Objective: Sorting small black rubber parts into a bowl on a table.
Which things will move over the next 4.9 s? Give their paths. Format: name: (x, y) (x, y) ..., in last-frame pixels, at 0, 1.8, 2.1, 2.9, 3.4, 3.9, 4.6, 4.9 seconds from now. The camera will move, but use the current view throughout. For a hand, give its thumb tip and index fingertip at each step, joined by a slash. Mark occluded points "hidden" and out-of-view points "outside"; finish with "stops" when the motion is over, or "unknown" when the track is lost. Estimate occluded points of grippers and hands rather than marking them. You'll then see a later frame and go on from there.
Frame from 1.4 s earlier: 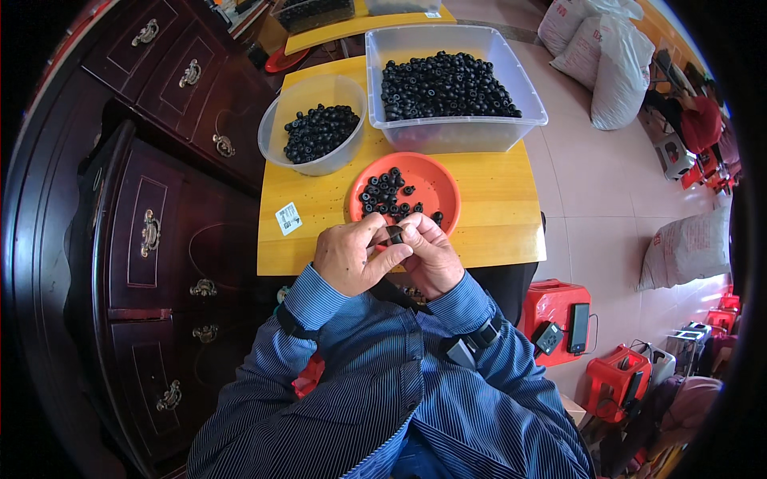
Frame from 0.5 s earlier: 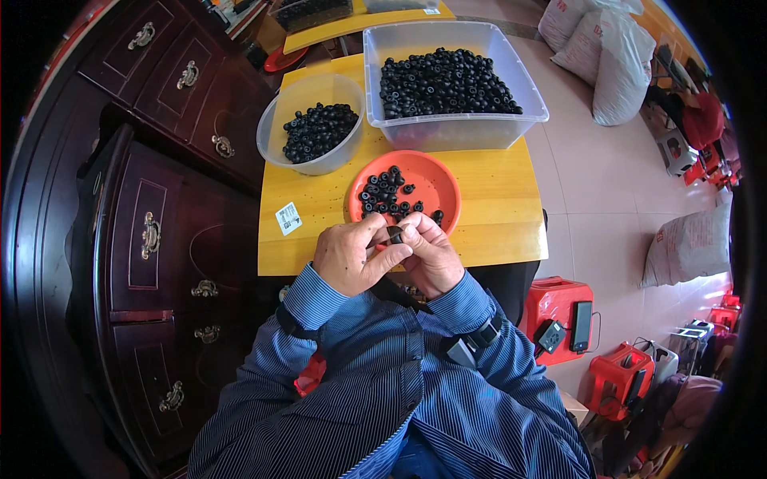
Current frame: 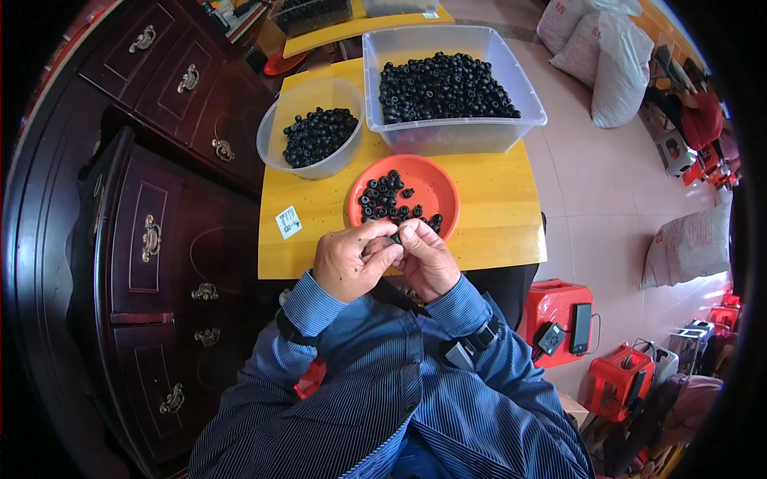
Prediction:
small metal trimming blade: (392, 237) (376, 223) (379, 224) (384, 223) (384, 225) (364, 223) (369, 239) (371, 249)
handful of black rubber parts: hidden hidden hidden (412, 204) (444, 201) (425, 223) (409, 249) (408, 255)
left hand: (399, 246)/(390, 230) (388, 241)/(349, 204) (398, 245)/(351, 207) (401, 242)/(355, 209) (400, 242)/(357, 206) (378, 234)/(348, 207) (388, 234)/(390, 214) (388, 237)/(386, 218)
right hand: (408, 225)/(402, 232) (405, 232)/(409, 208) (405, 230)/(412, 211) (406, 203)/(418, 190) (449, 165)/(431, 172) (425, 202)/(409, 200) (403, 219)/(389, 222) (401, 222)/(388, 222)

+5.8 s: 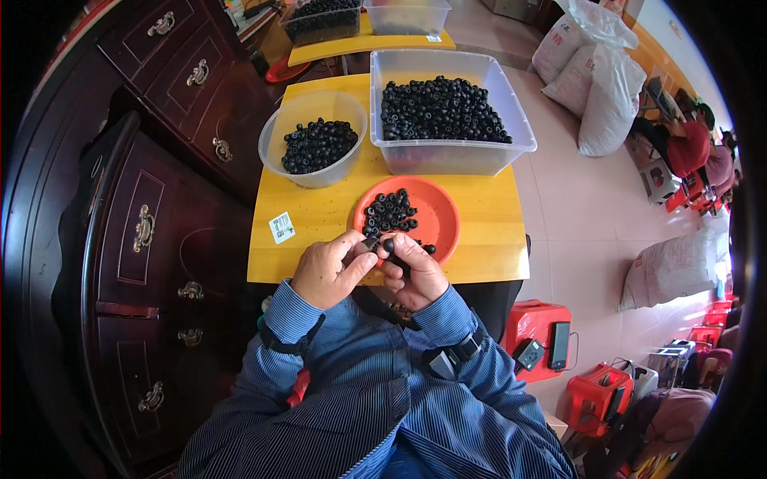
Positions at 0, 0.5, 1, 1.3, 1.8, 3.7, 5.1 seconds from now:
handful of black rubber parts: (400, 266) (401, 271) (400, 270) (400, 269) (400, 264) (384, 270) (394, 270)
left hand: (375, 257)/(365, 244) (392, 263)/(365, 252) (394, 258)/(366, 251) (392, 255)/(367, 255) (384, 240)/(377, 223) (376, 257)/(379, 238) (388, 262)/(365, 251)
right hand: (398, 238)/(386, 241) (395, 238)/(385, 245) (392, 238)/(386, 245) (393, 235)/(388, 242) (394, 227)/(380, 230) (394, 234)/(370, 236) (387, 236)/(379, 238)

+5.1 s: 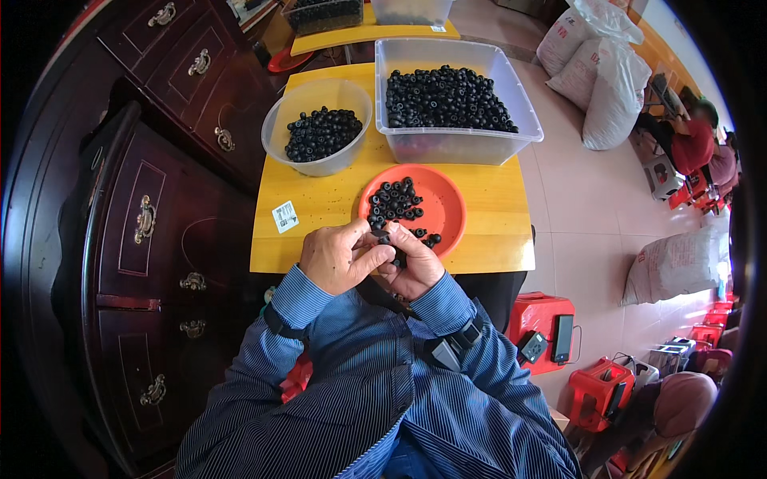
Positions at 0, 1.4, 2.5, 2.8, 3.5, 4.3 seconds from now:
left hand: (393, 251)/(370, 240) (392, 251)/(372, 236) (387, 245)/(382, 230) (381, 237)/(377, 223) (375, 243)/(376, 220) (384, 256)/(381, 245)
right hand: (392, 225)/(384, 226) (390, 226)/(390, 235) (391, 226)/(388, 232) (390, 226)/(385, 230) (412, 214)/(376, 214) (409, 219)/(380, 215)

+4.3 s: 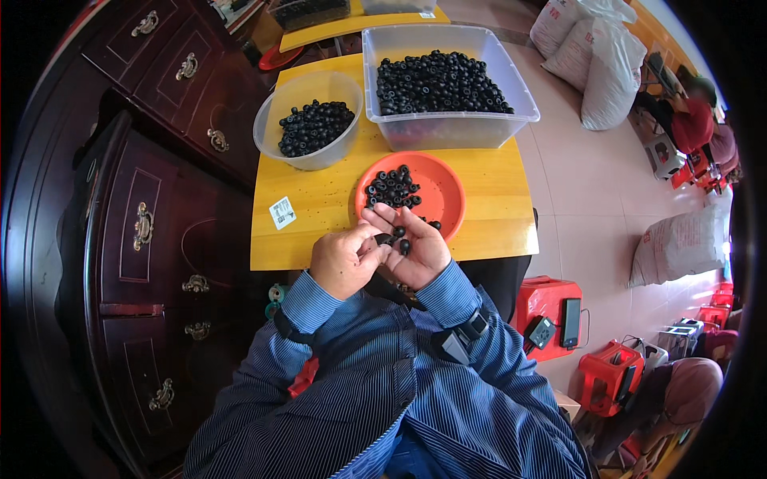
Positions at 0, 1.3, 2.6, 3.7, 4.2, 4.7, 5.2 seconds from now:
small metal trimming blade: (382, 238) (358, 248) (377, 233) (374, 226) (317, 144) (389, 234) (378, 215)
left hand: (383, 247)/(379, 236) (381, 235)/(377, 228) (391, 246)/(369, 236) (384, 234)/(375, 226) (326, 161)/(308, 139) (390, 246)/(388, 226) (382, 229)/(383, 210)
right hand: (407, 208)/(377, 206) (395, 222)/(385, 220) (390, 224)/(384, 227) (393, 219)/(388, 224) (400, 212)/(387, 219) (405, 206)/(373, 211) (402, 209)/(374, 209)

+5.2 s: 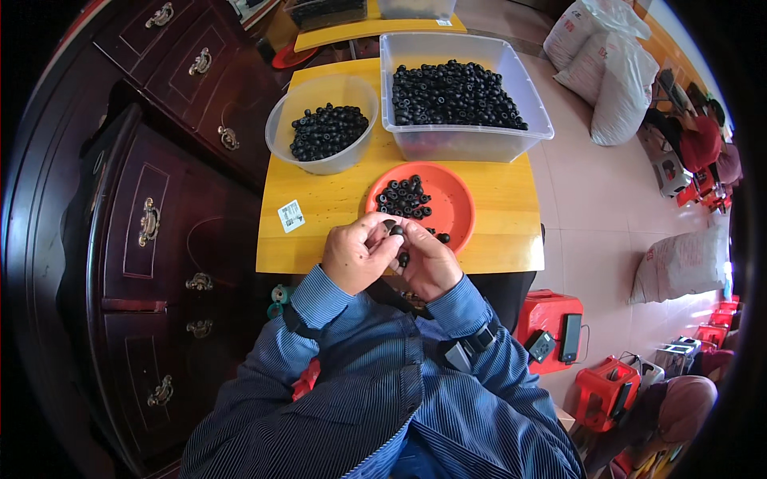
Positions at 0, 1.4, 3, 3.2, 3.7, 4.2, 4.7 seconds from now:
small metal trimming blade: (389, 224) (366, 228) (366, 224) (365, 224) (368, 221) (342, 159) (402, 251)
small black rubber ring: (397, 231) (394, 252) (395, 244) (396, 243) hidden hidden hidden
left hand: (393, 239)/(394, 220) (391, 244)/(389, 242) (389, 238)/(395, 238) (388, 241)/(395, 236) (397, 240)/(396, 238) (355, 181)/(343, 162) (403, 265)/(404, 244)
right hand: (413, 219)/(385, 218) (400, 238)/(400, 242) (403, 235)/(406, 239) (404, 234)/(407, 237) (405, 231)/(405, 236) (413, 225)/(399, 232) (426, 216)/(393, 214)

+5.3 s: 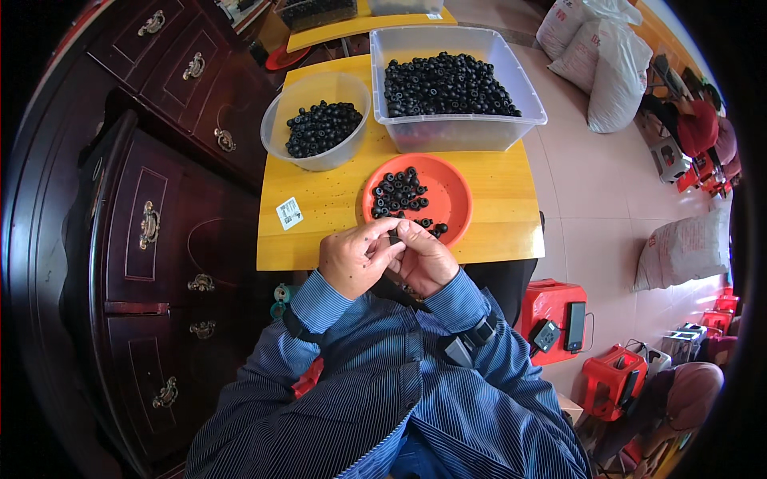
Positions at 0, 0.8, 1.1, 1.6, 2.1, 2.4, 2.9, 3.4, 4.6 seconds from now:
small metal trimming blade: (392, 235) (384, 229) (388, 231) (388, 231) (389, 227) (389, 228) (389, 230) (366, 227) (376, 213)
left hand: (395, 244)/(396, 222) (397, 248)/(376, 238) (404, 250)/(379, 240) (404, 247)/(381, 239) (405, 242)/(376, 238) (407, 243)/(377, 236) (401, 245)/(381, 235) (386, 235)/(376, 238) (381, 238)/(371, 231)

